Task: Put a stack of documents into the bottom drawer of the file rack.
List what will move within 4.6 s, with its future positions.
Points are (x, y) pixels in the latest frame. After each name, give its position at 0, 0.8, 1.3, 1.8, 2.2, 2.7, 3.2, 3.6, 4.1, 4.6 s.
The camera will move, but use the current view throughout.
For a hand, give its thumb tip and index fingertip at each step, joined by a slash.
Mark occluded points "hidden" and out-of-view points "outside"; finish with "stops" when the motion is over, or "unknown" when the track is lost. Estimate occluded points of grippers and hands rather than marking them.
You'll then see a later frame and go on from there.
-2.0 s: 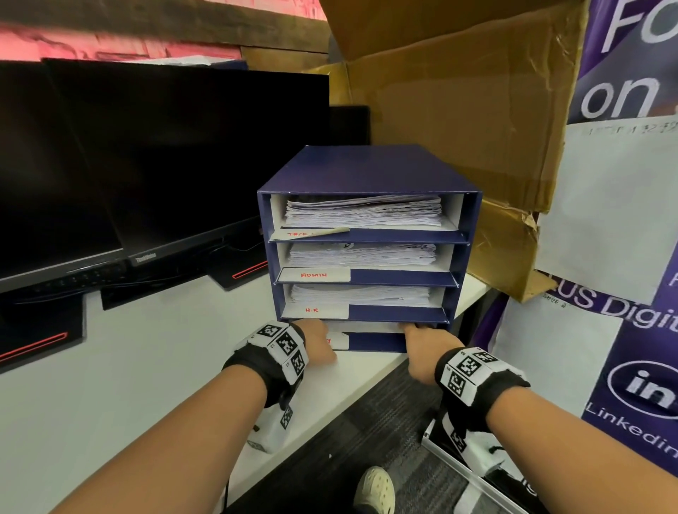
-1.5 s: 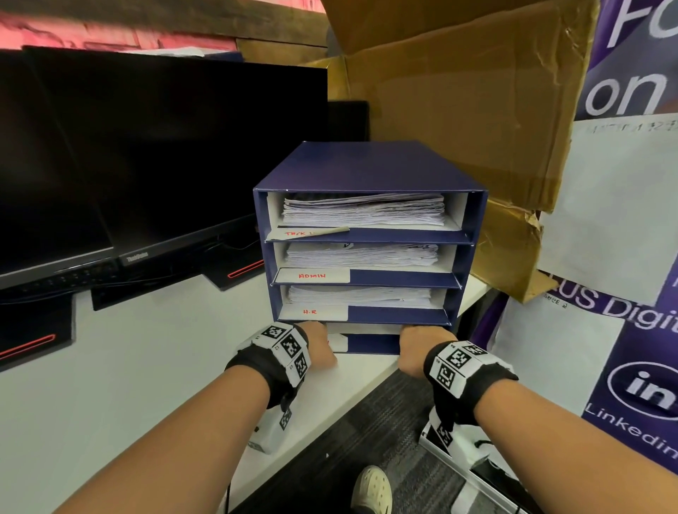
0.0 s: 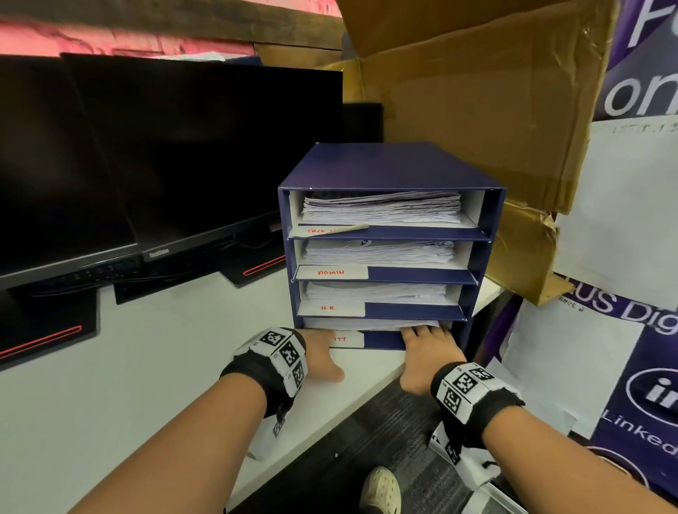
printed forms marked ADMIN: hidden hidden hidden hidden hidden hidden hidden (382, 335) (395, 350) (384, 367)
thick paper stack with printed tables and red heading: (371, 324) (369, 324) (372, 324) (374, 325) (374, 325) (376, 332) (379, 340) (382, 347) (394, 371) (387, 399)
left hand: (344, 367)/(334, 332) (341, 366)/(330, 334) (341, 364)/(327, 341) (346, 359)/(336, 331) (349, 354)/(338, 325) (345, 356)/(332, 343) (345, 358)/(330, 337) (325, 366)/(312, 354) (324, 390)/(345, 356) (316, 404)/(334, 389)
right hand: (404, 372)/(403, 323) (412, 370)/(410, 327) (419, 364)/(412, 323) (419, 373)/(406, 317) (422, 375)/(405, 316) (409, 355)/(402, 320) (411, 353)/(405, 313) (427, 395)/(413, 343) (445, 440)/(414, 376) (463, 343)/(454, 358)

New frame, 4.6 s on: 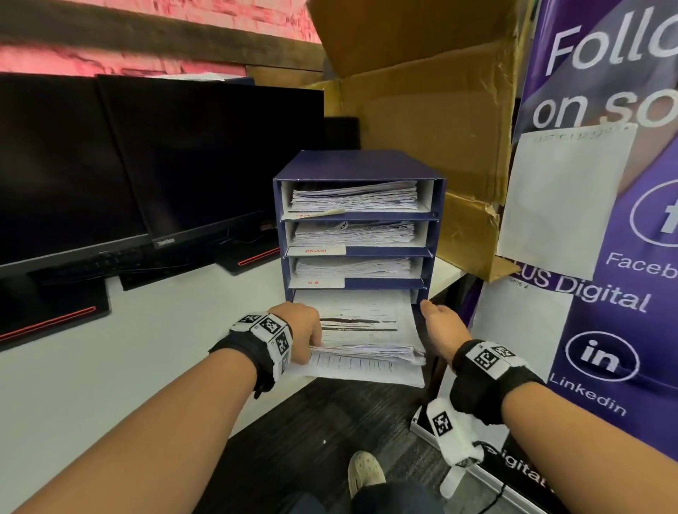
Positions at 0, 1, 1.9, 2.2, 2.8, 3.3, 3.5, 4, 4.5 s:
printed forms marked ADMIN: (360, 325) (357, 402) (195, 281) (184, 275) (169, 284) (160, 288) (169, 297) stops
thick paper stack with printed tables and red heading: (362, 350) (370, 417) (170, 266) (152, 257) (139, 265) (129, 272) (133, 278) (139, 284) (139, 283)
left hand: (305, 353)/(320, 345) (302, 336)/(279, 331) (131, 238)/(96, 218) (141, 224)/(103, 198) (129, 214)/(116, 191) (81, 197)/(84, 195) (91, 218)/(30, 192) (61, 237)/(63, 239) (65, 239)/(48, 237)
right hand: (422, 303)/(417, 318) (402, 394)/(381, 350) (244, 255)/(246, 229) (219, 239)/(227, 199) (207, 220)/(204, 182) (212, 208)/(217, 176) (221, 207)/(228, 174) (224, 248)/(229, 229) (226, 246)/(229, 231)

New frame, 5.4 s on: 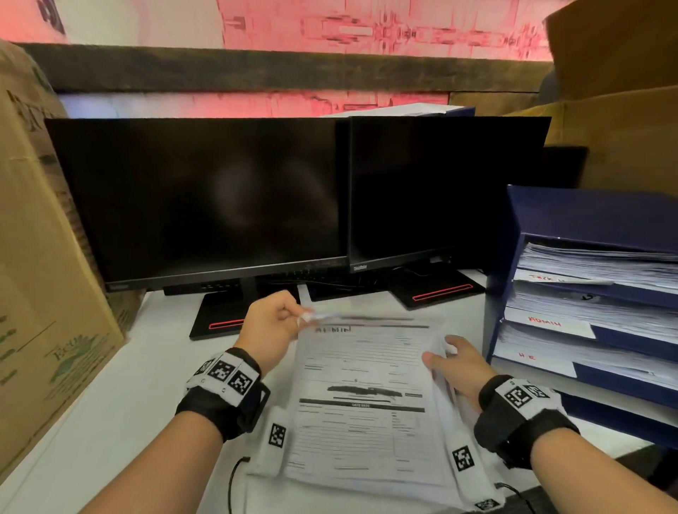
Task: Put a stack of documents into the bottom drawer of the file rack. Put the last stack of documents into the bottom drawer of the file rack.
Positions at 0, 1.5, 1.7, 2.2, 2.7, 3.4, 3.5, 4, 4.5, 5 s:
printed forms marked ADMIN: (363, 397) (553, 462) (642, 478) (628, 397) (631, 351) (635, 316) (634, 315) (607, 310) hidden hidden
thick paper stack with printed tables and red heading: (371, 413) (392, 383) (392, 383) (392, 383) (392, 383) (392, 383) (392, 383) (392, 383) (392, 383) (398, 412)
left hand: (309, 319)/(305, 322) (456, 338)/(473, 355) (525, 338)/(537, 357) (525, 312)/(524, 322) (549, 316)/(540, 319) (568, 321)/(575, 322) (567, 320)/(575, 322) (549, 301)/(547, 299) (465, 334)/(459, 339) (347, 381)/(328, 379)
right hand: (424, 355)/(438, 339) (632, 406)/(603, 388) outside outside outside outside outside outside/(670, 334) (540, 347)/(553, 367) (434, 405)/(444, 414)

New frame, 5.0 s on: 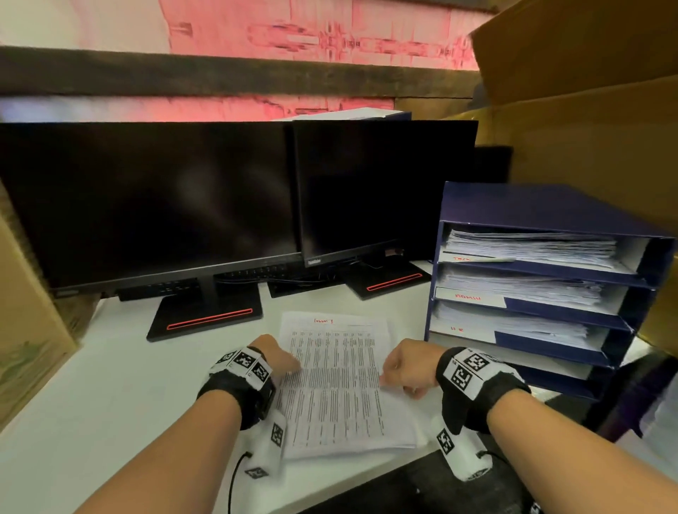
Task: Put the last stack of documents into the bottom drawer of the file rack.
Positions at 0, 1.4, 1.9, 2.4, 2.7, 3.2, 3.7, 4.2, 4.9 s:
thick paper stack with printed tables and red heading: (339, 382) (321, 287) (310, 307) (311, 310) (312, 296) (319, 314) (402, 395) (521, 490) (533, 466)
left hand: (300, 364)/(282, 364) (291, 276)/(267, 253) (281, 269)/(237, 248) (282, 287)/(263, 270) (287, 302)/(273, 280) (294, 351)/(289, 336) (369, 420)/(364, 395) (478, 497)/(466, 456) (477, 464)/(488, 445)
right hand: (377, 377)/(387, 385) (368, 280)/(374, 256) (364, 270)/(386, 232) (359, 287)/(372, 253) (363, 303)/(367, 275) (374, 346)/(374, 322) (450, 419)/(446, 379) outside/(542, 473) outside/(566, 473)

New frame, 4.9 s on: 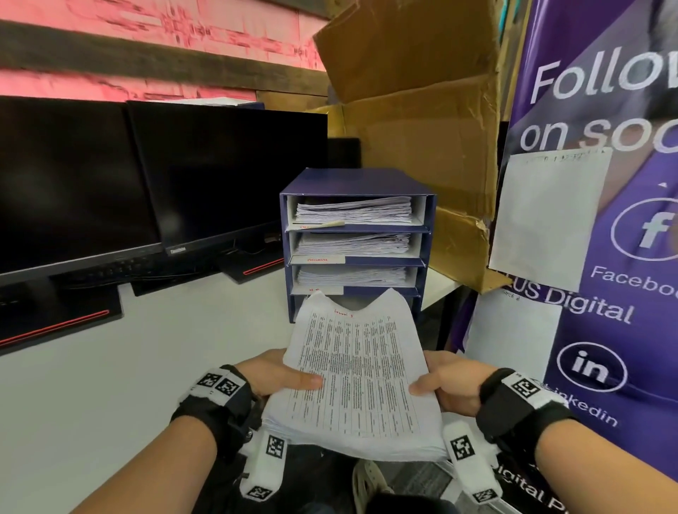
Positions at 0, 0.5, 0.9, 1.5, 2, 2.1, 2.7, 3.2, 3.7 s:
thick paper stack with printed tables and red heading: (355, 371) (357, 370) (359, 345) (352, 318) (351, 313) (351, 312) (349, 305) (356, 304) (356, 304)
left hand: (321, 386)/(332, 370) (323, 379)/(326, 372) (338, 348)/(324, 348) (320, 328)/(308, 323) (296, 309)/(296, 310) (297, 311)/(297, 311) (307, 323)/(309, 317) (304, 321)/(305, 326) (300, 319)/(302, 313)
right hand: (412, 397)/(386, 374) (414, 391)/(393, 378) (414, 357)/(421, 337) (397, 323)/(392, 317) (385, 326)/(390, 309) (384, 324)/(388, 308) (385, 312)/(389, 310) (396, 329)/(392, 330) (392, 328)/(387, 322)

